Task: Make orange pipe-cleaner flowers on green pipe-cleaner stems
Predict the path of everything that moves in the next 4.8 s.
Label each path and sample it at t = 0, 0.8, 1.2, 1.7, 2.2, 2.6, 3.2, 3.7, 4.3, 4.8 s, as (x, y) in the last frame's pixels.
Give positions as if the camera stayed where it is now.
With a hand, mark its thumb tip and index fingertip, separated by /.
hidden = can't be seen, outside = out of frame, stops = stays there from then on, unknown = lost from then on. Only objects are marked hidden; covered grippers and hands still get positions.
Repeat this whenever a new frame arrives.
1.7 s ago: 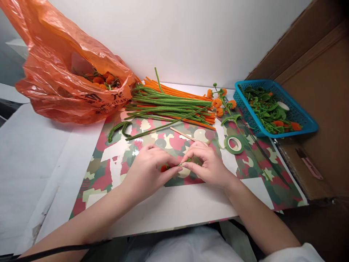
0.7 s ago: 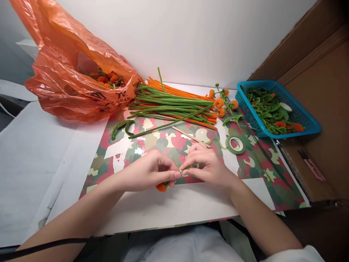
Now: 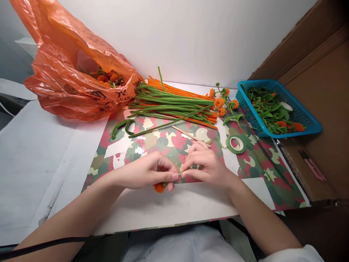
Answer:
left hand: (181, 178)/(175, 189) (179, 179)/(171, 191) (182, 176)/(175, 181) (183, 180)/(175, 186) (181, 180)/(171, 191) (183, 180)/(176, 192) (183, 172)/(177, 182) (182, 171)/(175, 180) (183, 177)/(176, 188) (185, 176)/(177, 183)
right hand: (179, 174)/(182, 177) (180, 175)/(181, 177) (181, 170)/(181, 172) (181, 171)/(183, 176) (184, 172)/(182, 175) (183, 173)/(184, 174) (181, 168)/(184, 171) (181, 167)/(184, 171) (182, 171)/(185, 175) (185, 165)/(186, 172)

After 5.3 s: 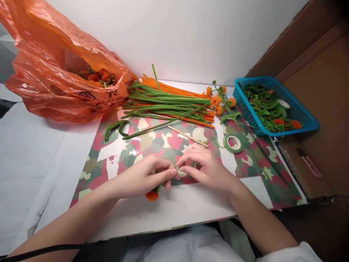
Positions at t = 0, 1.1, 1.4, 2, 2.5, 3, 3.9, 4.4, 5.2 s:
orange pipe-cleaner flower with green stem: (155, 191) (149, 202) (148, 200) (162, 186) (160, 178) (162, 179) (181, 156) (189, 153) (185, 154)
left hand: (179, 172)/(170, 188) (177, 181)/(166, 191) (175, 178)/(164, 190) (175, 167)/(175, 175) (176, 161)/(175, 169) (176, 156)/(174, 156) (176, 150)/(173, 155) (172, 154)/(162, 164) (172, 159)/(172, 156)
right hand: (181, 167)/(178, 171) (178, 182)/(185, 199) (183, 177)/(185, 196) (184, 158)/(183, 167) (184, 163)/(183, 171) (187, 154)/(178, 139) (174, 168)/(177, 151) (190, 166)/(182, 147) (189, 148)/(177, 157)

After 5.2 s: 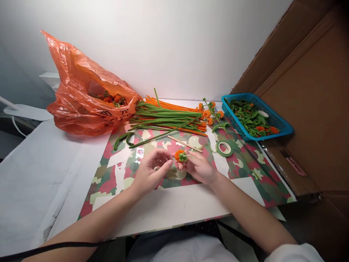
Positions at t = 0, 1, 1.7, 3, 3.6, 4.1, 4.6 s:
orange pipe-cleaner flower with green stem: (182, 156) (175, 158) stops
left hand: (171, 161)/(171, 158) (169, 161)/(171, 162) (170, 159)/(171, 161) (170, 163)/(170, 169) (178, 162)/(176, 162) (178, 161)/(174, 161) (175, 163)/(177, 161)
right hand: (185, 151)/(175, 160) (177, 161)/(173, 155) (173, 167)/(174, 155) (175, 161)/(177, 155) (179, 158)/(175, 157) (180, 157)/(182, 162) (178, 158)/(182, 166)

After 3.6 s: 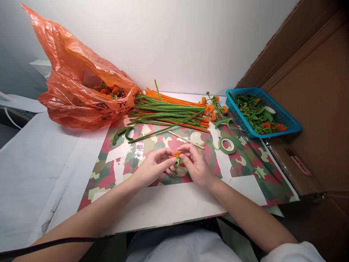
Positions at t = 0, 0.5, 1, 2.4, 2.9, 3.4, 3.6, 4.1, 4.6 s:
orange pipe-cleaner flower with green stem: (178, 159) (177, 156) (176, 158) (174, 154) (174, 155) (176, 155) (177, 151) stops
left hand: (179, 159)/(177, 159) (180, 158)/(175, 158) (176, 160)/(179, 157) (178, 152)/(172, 157) (177, 153)/(171, 157) (177, 156)/(172, 154) (175, 157)/(168, 157) (173, 152)/(172, 156) (172, 152)/(172, 158)
right hand: (180, 155)/(176, 153) (182, 153)/(184, 159) (179, 155)/(184, 163) (178, 157)/(180, 165) (177, 158)/(178, 166) (181, 153)/(178, 156) stops

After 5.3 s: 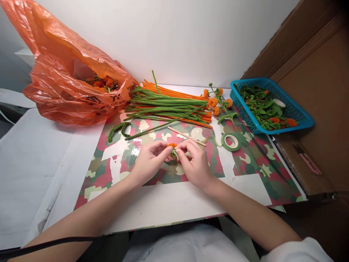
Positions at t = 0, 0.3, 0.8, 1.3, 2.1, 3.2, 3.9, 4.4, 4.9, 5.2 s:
orange pipe-cleaner flower with green stem: (173, 150) (172, 148) (177, 152) (174, 148) (173, 151) (173, 147) (175, 157) (177, 151) (178, 154) (176, 152)
left hand: (174, 147)/(174, 150) (172, 146)/(174, 142) (172, 153)/(178, 149) (171, 149)/(172, 144) (171, 154)/(166, 161) (172, 150)/(170, 145) (174, 158)/(178, 155) (172, 155)/(174, 154) (171, 156)/(175, 159) (170, 152)/(171, 153)
right hand: (180, 149)/(178, 154) (176, 153)/(179, 159) (179, 154)/(186, 160) (180, 152)/(183, 160) (179, 153)/(178, 160) (178, 150)/(178, 158) (181, 156)/(185, 163) (182, 152)/(184, 161) (181, 155)/(179, 154) (177, 154)/(172, 147)

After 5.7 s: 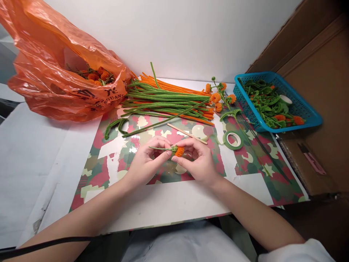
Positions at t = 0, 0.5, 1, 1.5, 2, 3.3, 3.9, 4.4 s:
orange pipe-cleaner flower with green stem: (176, 150) (176, 152) (177, 152) (178, 148) (179, 148) (185, 164) (184, 170) (180, 166)
left hand: (172, 151)/(172, 153) (169, 153)/(170, 157) (170, 155)/(173, 157) (169, 153)/(170, 155) (171, 155)/(169, 159) (175, 160)/(176, 165) (177, 163)/(174, 169) (175, 160)/(175, 157)
right hand: (170, 160)/(176, 148) (179, 156)/(175, 155) (174, 161)/(175, 149) (181, 155)/(178, 150) (183, 153)/(181, 156) (184, 156)/(179, 164) (185, 166)/(187, 172) (183, 160)/(183, 165)

